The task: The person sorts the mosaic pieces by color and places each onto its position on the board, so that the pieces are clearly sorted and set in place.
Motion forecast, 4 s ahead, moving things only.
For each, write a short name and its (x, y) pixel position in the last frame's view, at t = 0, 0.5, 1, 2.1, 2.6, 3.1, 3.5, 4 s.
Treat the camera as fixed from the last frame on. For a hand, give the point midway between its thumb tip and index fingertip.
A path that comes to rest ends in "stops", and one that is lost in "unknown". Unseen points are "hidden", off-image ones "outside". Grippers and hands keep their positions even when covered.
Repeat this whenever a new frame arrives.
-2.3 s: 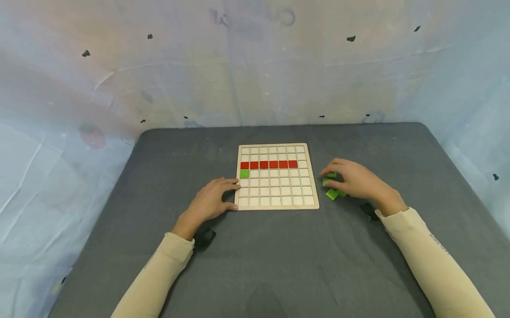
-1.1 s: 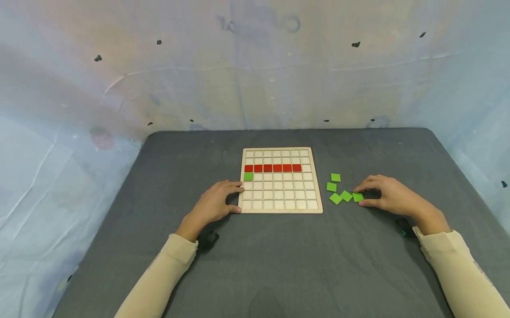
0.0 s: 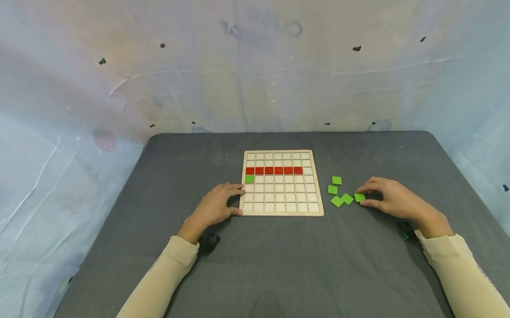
green square mosaic tile: (359, 198) (358, 197) (350, 196) (318, 193) (306, 190) (299, 187) (288, 176) (282, 167)
right hand: (356, 201) (354, 200) (346, 199) (313, 198) (302, 195) (295, 190) (283, 179) (278, 170)

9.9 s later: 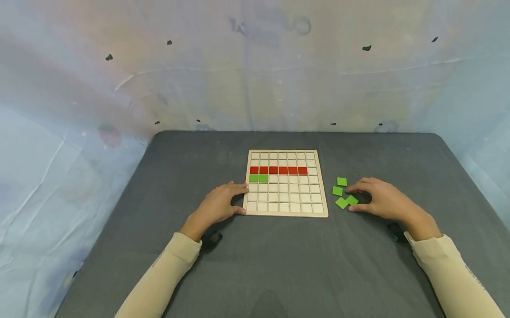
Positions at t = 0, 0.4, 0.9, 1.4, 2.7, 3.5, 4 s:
green square mosaic tile: (352, 201) (352, 198) (352, 197) (351, 196) (351, 191) (339, 189) (320, 178)
right hand: (345, 202) (347, 201) (347, 200) (348, 199) (347, 194) (334, 193) (316, 183)

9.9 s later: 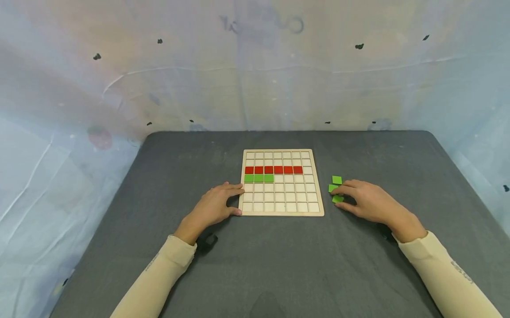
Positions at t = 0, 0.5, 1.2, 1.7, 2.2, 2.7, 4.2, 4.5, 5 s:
green square mosaic tile: (338, 199) (339, 197) (339, 196) (339, 197) (340, 198) (338, 195) (312, 188) (309, 185) (299, 183)
right hand: (331, 202) (333, 200) (336, 201) (336, 201) (336, 201) (335, 197) (308, 191) (304, 189) (294, 185)

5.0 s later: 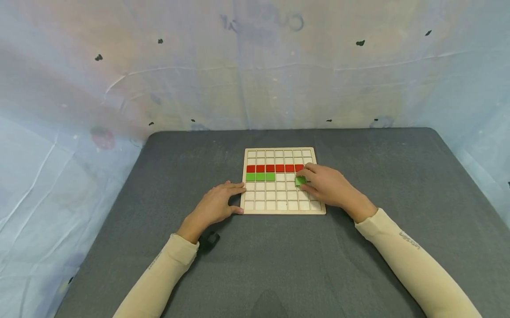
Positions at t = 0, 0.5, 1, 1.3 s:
green square mosaic tile: (300, 181) (291, 176) (282, 175) (283, 174)
right hand: (295, 184) (287, 179) (277, 178) (278, 177)

